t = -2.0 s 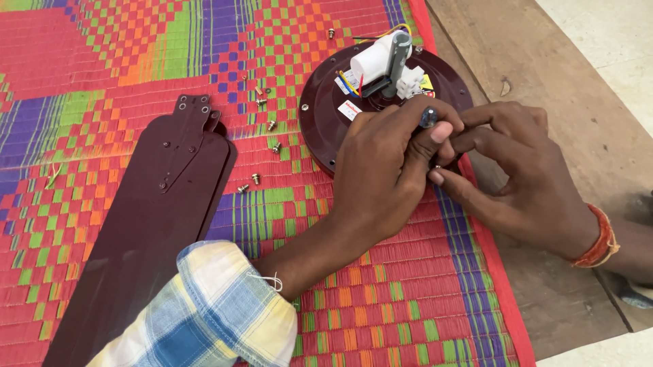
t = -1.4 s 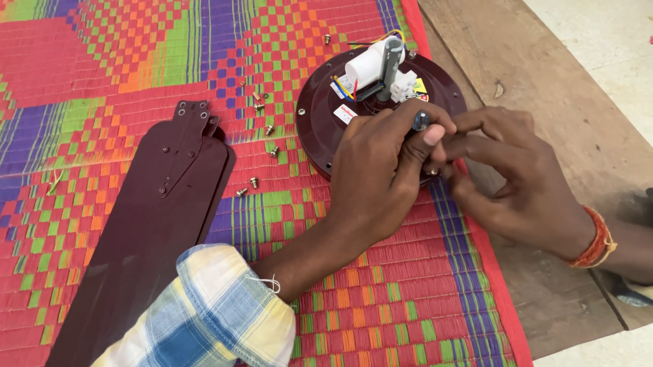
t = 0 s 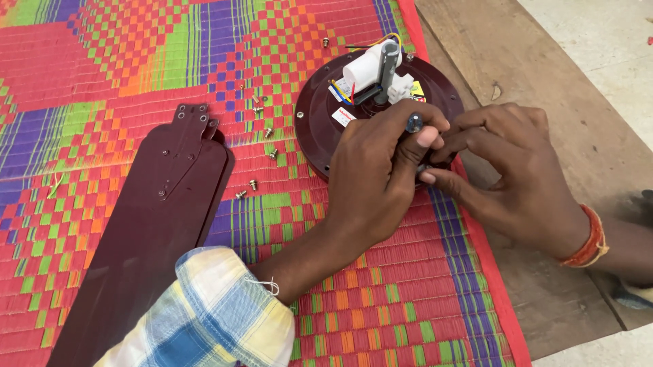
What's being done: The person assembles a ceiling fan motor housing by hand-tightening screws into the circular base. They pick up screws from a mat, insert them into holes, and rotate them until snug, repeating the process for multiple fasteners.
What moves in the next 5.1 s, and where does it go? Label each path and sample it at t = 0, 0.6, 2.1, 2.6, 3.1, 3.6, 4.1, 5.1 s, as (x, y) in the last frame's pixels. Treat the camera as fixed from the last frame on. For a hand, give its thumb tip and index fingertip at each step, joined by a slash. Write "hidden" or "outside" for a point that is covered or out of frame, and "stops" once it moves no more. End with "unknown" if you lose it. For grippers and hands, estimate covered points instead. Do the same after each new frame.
small screwdriver with blue cap: (414, 124) (413, 125) (413, 126) (417, 133) (442, 136) (446, 144) (448, 145) (456, 151)
left hand: (436, 124)/(438, 125) (434, 123)/(435, 131) (435, 124)/(434, 132) (441, 134)/(439, 137) (454, 150)/(451, 135) (465, 164)/(455, 139) (466, 170)/(453, 142) (460, 164)/(458, 131)
right hand: (433, 180)/(441, 156) (430, 184)/(435, 164) (453, 187)/(431, 166) (436, 182)/(436, 144) (437, 175)/(434, 154) (435, 177)/(439, 159) (440, 175)/(440, 153) (436, 177)/(434, 157)

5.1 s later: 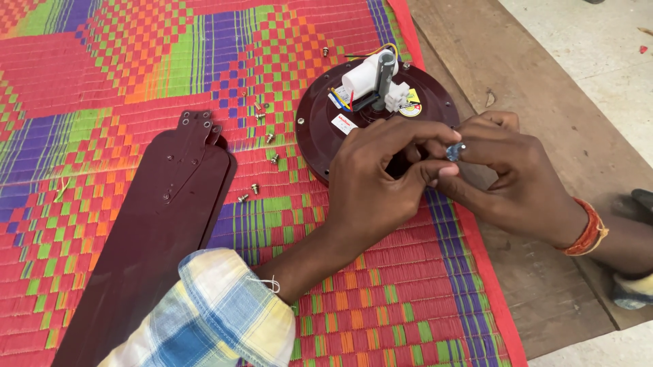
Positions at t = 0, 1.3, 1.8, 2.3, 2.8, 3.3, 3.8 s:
left hand: (456, 166)/(454, 134) (450, 164)/(459, 123) (451, 165)/(457, 126) (452, 169)/(455, 122) (448, 162)/(453, 126) (447, 161)/(461, 136) (448, 165)/(444, 144)
right hand: (434, 179)/(431, 158) (429, 183)/(426, 157) (433, 184)/(426, 160) (437, 185)/(429, 166) (434, 185)/(430, 167) (435, 185)/(433, 170) (436, 185)/(445, 166)

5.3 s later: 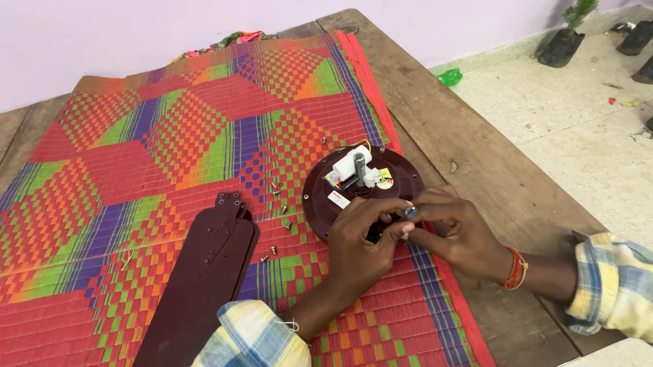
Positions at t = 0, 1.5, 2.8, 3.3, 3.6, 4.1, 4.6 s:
small screwdriver with blue cap: (410, 213) (402, 216) (401, 210) (411, 213) (406, 211) (402, 210) (369, 200)
left hand: (413, 221)/(406, 204) (414, 222)/(405, 208) (412, 218)/(402, 203) (413, 220)/(405, 204) (411, 218)/(398, 209) (408, 215)/(396, 206) (381, 204)/(378, 203)

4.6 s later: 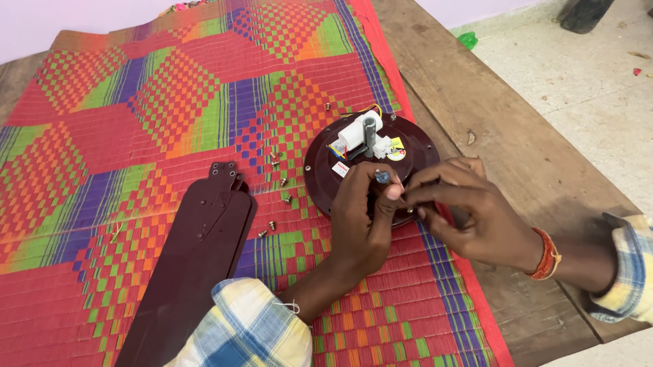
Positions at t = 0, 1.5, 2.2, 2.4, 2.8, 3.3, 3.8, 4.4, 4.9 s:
right hand: (422, 218)/(408, 203) (418, 255)/(424, 244) (428, 192)/(427, 189) (416, 214)/(419, 201) (420, 216)/(419, 198) (430, 208)/(420, 192) (429, 211)/(419, 196) (418, 216)/(422, 197) (424, 204)/(420, 193)

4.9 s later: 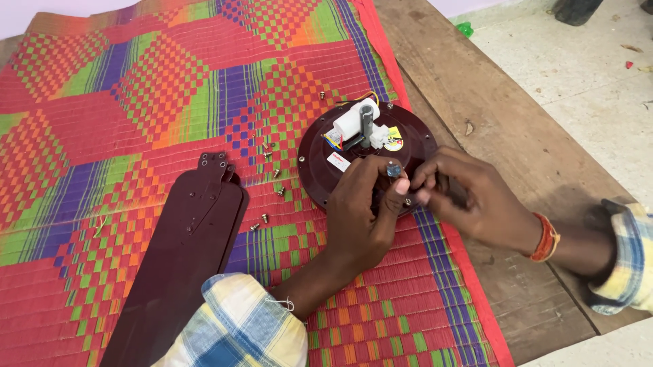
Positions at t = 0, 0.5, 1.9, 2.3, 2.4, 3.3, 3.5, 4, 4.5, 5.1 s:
small screwdriver with blue cap: (393, 170) (394, 170) (394, 169) (395, 170) (395, 171) (398, 173) (399, 173) (372, 196) (319, 229) (282, 240)
long metal screw: (407, 202) (407, 200) hidden hidden hidden hidden hidden (400, 192) (351, 216) (288, 224)
left hand: (405, 180)/(397, 175) (405, 178)/(399, 176) (406, 176)/(399, 175) (405, 178)/(398, 175) (404, 178)/(398, 176) (409, 181)/(400, 177) (410, 181)/(401, 178) (373, 204)/(374, 194) (309, 237)/(318, 221) (267, 254)/(274, 225)
right hand: (423, 197)/(420, 186) (418, 205)/(421, 187) (415, 204)/(405, 194) (413, 200)/(413, 189) (415, 199)/(413, 189) (422, 199)/(410, 182) (420, 198)/(408, 185) (423, 200)/(413, 189) (378, 223)/(370, 211) (316, 232)/(310, 224)

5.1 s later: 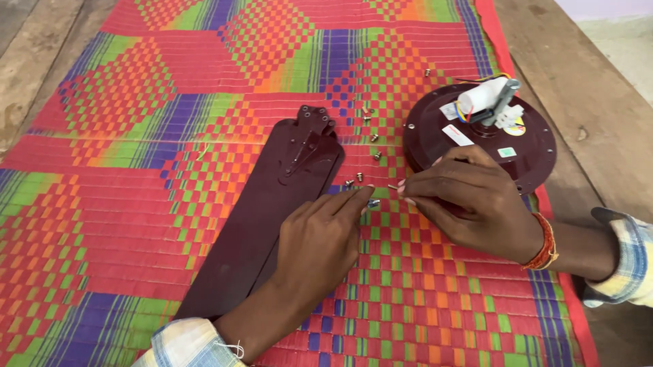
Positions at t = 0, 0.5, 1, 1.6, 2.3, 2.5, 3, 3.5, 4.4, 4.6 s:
small screwdriver with blue cap: (371, 204) (359, 182) (362, 159) (476, 198) (519, 168) (520, 160) (542, 153) (522, 186) (527, 172) (526, 174)
round maroon fan motor housing: (480, 139) (480, 139) (480, 139) (480, 139) (480, 139) (480, 139) (485, 130) stops
long metal screw: (393, 187) (374, 159) (384, 147) (390, 134) stops
left hand: (354, 214)/(366, 188) (336, 201)/(351, 164) (345, 172)/(355, 148) (466, 204)/(471, 189) (503, 189)/(518, 158) (495, 180)/(506, 144) (486, 179)/(487, 138) (483, 175)/(486, 140) stops
right hand: (410, 202)/(408, 192) (393, 174)/(389, 168) (395, 168)/(392, 153) (489, 203)/(485, 189) (538, 166)/(528, 148) (544, 160)/(530, 139) (570, 139)/(548, 138) (535, 184)/(535, 159) (552, 160)/(546, 156) (544, 167)/(542, 161)

